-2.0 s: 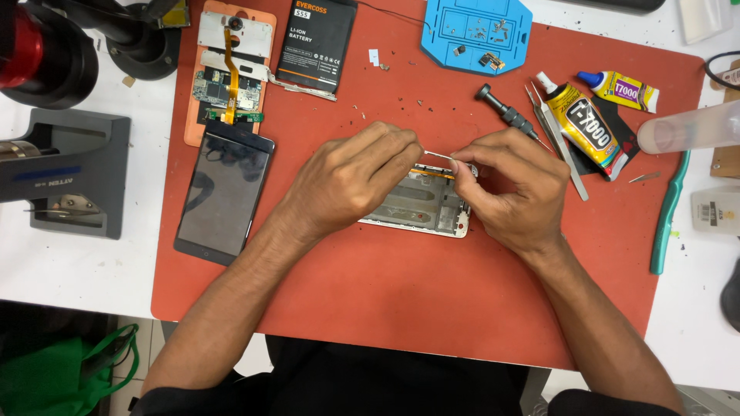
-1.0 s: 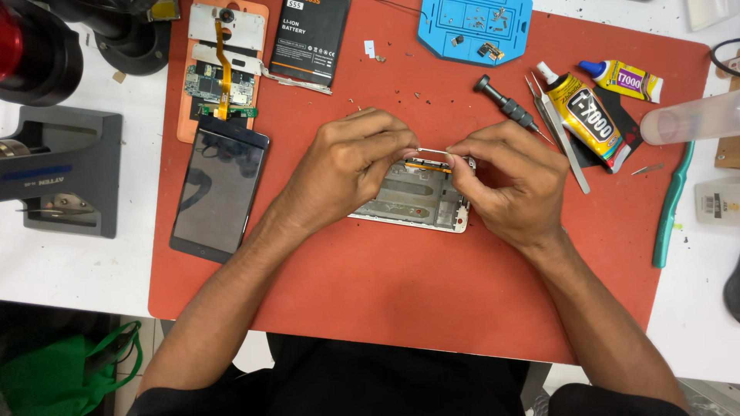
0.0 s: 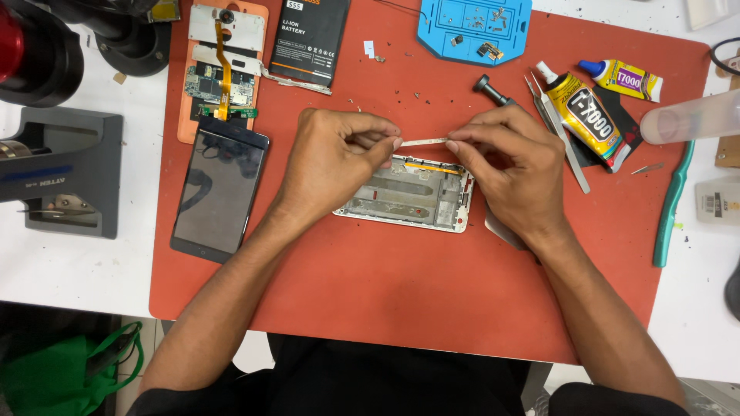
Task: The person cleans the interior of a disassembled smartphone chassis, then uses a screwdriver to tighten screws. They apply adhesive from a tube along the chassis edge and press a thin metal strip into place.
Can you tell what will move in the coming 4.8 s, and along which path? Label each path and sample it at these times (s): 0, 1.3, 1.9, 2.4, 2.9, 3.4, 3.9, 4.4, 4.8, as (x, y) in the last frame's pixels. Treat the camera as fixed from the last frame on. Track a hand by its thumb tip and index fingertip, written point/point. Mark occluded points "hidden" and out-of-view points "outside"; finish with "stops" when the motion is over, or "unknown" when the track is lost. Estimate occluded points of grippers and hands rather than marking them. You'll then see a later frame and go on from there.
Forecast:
large yellow T-7000 glue tube: (589, 118) (589, 118) (589, 118) (594, 113) (595, 111) (532, 121) (507, 131) (520, 114) (515, 106)
small white glue cap with pin: (546, 72) (546, 72) (546, 72) (553, 71) (550, 81) (492, 97) (445, 100) (438, 91) (428, 98)
left hand: (389, 146)/(398, 134) (406, 145)/(413, 135) (421, 129)/(427, 125) (517, 92)/(532, 83) (550, 81)/(565, 78) (507, 73)/(458, 107) (444, 59)/(396, 122) (440, 97)/(454, 75) (429, 88)/(421, 118)
right hand: (454, 135)/(454, 129) (450, 149)/(450, 137) (500, 121)/(498, 116) (581, 117)/(599, 95) (588, 110)/(605, 88) (536, 145)/(545, 109) (522, 150)/(533, 119) (536, 123)/(552, 101) (549, 81)/(518, 85)

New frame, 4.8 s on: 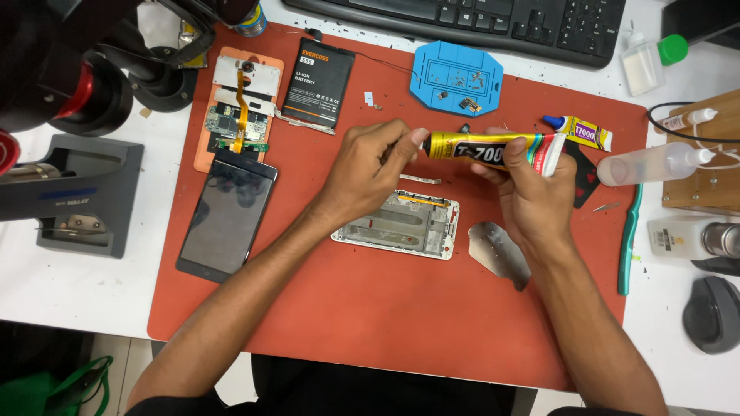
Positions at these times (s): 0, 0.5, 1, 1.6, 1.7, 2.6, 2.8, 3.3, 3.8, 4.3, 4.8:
thin white metal strip: (419, 179) (419, 179) (419, 179) (419, 179) (419, 179) (392, 173) (392, 174) (391, 174) (391, 174) (398, 176) (405, 176)
large yellow T-7000 glue tube: (491, 150) (509, 152) (528, 149) (511, 155) (506, 159) (459, 171) (458, 171) (458, 172) (458, 172) (469, 168) (480, 171)
small white glue cap with pin: (419, 141) (430, 152) (408, 154) (369, 153) (369, 155) (370, 163) stops
left hand: (420, 133)/(413, 157) (427, 147)/(433, 147) (403, 148)/(406, 167) (373, 170)/(372, 166) (372, 167)/(375, 165) (372, 168)/(377, 170) stops
right hand: (517, 132)/(494, 133) (515, 146)/(500, 128) (544, 141)/(521, 135) (482, 165)/(495, 149) (475, 171)/(493, 150) (420, 178)/(442, 164) (417, 175)/(440, 163) (417, 174)/(442, 164) (419, 174)/(444, 163) (428, 176)/(454, 163) (440, 177)/(464, 165)

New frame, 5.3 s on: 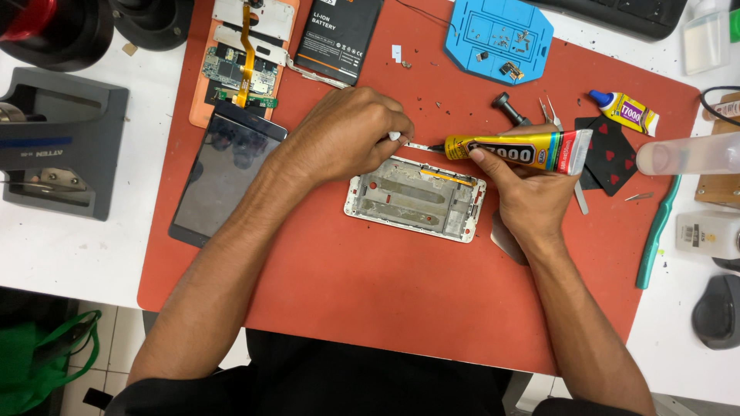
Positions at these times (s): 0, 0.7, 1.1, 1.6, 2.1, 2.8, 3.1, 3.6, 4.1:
large yellow T-7000 glue tube: (516, 150) (517, 150) (536, 145) (543, 145) (544, 147) (540, 158) (548, 153) (545, 155) (551, 158)
left hand: (393, 140)/(397, 143) (394, 143)/(397, 145) (393, 144)/(397, 145) (384, 137)/(388, 146) (392, 144)/(397, 144) (391, 150)/(397, 148) (386, 148)/(379, 153) (387, 149)/(382, 159) (377, 153)/(380, 165)
right hand: (470, 148)/(499, 139) (474, 150)/(503, 138) (492, 148)/(521, 136) (499, 147)/(530, 137) (500, 150)/(529, 138) (497, 148)/(527, 139) (503, 149)/(537, 141) (499, 150)/(532, 141) (505, 149)/(541, 141)

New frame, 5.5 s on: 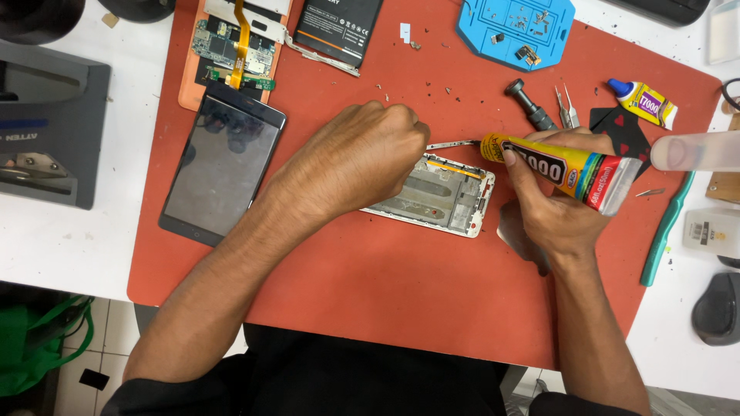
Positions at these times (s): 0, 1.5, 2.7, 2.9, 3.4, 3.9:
thin white metal strip: (451, 144) (455, 148) (456, 147) (455, 147) (455, 129) (472, 124)
large yellow T-7000 glue tube: (555, 168) (588, 146) (605, 135) (610, 132) (627, 125) (646, 124)
left hand: (373, 147)/(384, 162) (370, 146)/(386, 159) (372, 149)/(388, 160) (373, 146)/(388, 159) (374, 140)/(388, 146) (383, 129)/(383, 138)
right hand: (511, 150)/(548, 146) (534, 141)/(562, 139) (551, 131)/(578, 125) (557, 129)/(584, 126) (588, 122)/(607, 110) (610, 121)/(633, 111)

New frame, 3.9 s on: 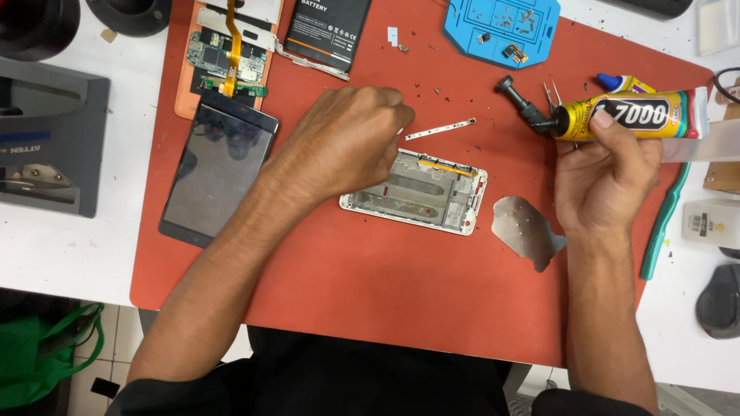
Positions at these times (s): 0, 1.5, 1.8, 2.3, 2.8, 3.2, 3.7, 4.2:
large yellow T-7000 glue tube: (630, 117) (606, 141) (607, 142) (605, 142) (604, 142) (602, 143) (602, 143) (633, 167)
small white glue cap with pin: hidden (494, 177) (494, 175) (496, 175) (496, 176) (494, 173) (488, 172) (480, 169)
left hand: (373, 131)/(374, 140) (497, 185)/(512, 171) (497, 181)/(510, 169) (495, 180)/(508, 169) (494, 181)/(505, 170) (493, 181)/(505, 171) (490, 178)/(501, 167) (492, 179)/(489, 166)
right hand: (595, 115)/(617, 104) (568, 172)/(582, 121) (568, 172)/(582, 121) (567, 172)/(581, 122) (562, 172)/(581, 117) (560, 171)/(579, 117) (557, 172)/(580, 120) (555, 182)/(604, 141)

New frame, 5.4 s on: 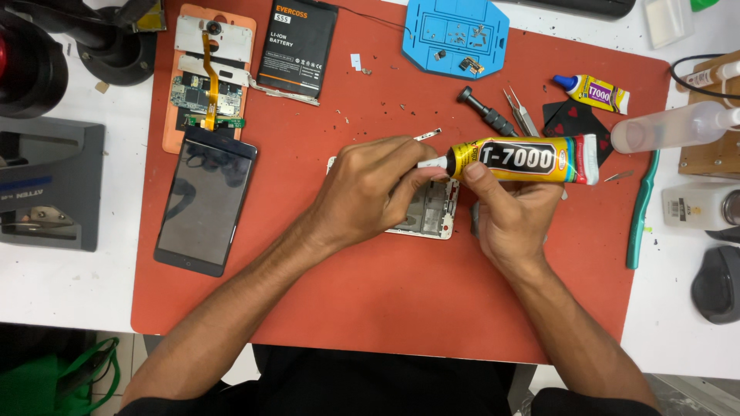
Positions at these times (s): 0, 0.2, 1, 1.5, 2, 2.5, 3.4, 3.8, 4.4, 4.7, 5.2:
thin white metal strip: (424, 136) (424, 136) (424, 136) (424, 136) (405, 139) (403, 138) (402, 140) (395, 140) (387, 149) (388, 158) (377, 175)
large yellow T-7000 glue tube: (523, 158) (513, 154) (584, 135) (565, 141) stops
small white glue cap with pin: (431, 165) (442, 165) (503, 118) (540, 90) stops
left hand: (438, 165)/(437, 162) (431, 165)/(433, 167) (539, 85)/(537, 87) (470, 81)/(451, 88) (358, 148)/(364, 146) (361, 150)/(370, 148) (364, 147)/(371, 139) (372, 127)/(376, 126) (388, 136)/(391, 149) (396, 154)/(397, 166) (396, 181)/(398, 181)
right hand: (477, 164)/(497, 145) (472, 162)/(478, 153) (591, 156)/(610, 146) (579, 144)/(600, 134) (448, 141)/(441, 121) (435, 136)/(430, 121) (436, 141)/(432, 139) (430, 145)/(430, 146) (438, 147)/(433, 161) (448, 160)/(434, 173) (459, 180)/(433, 183)

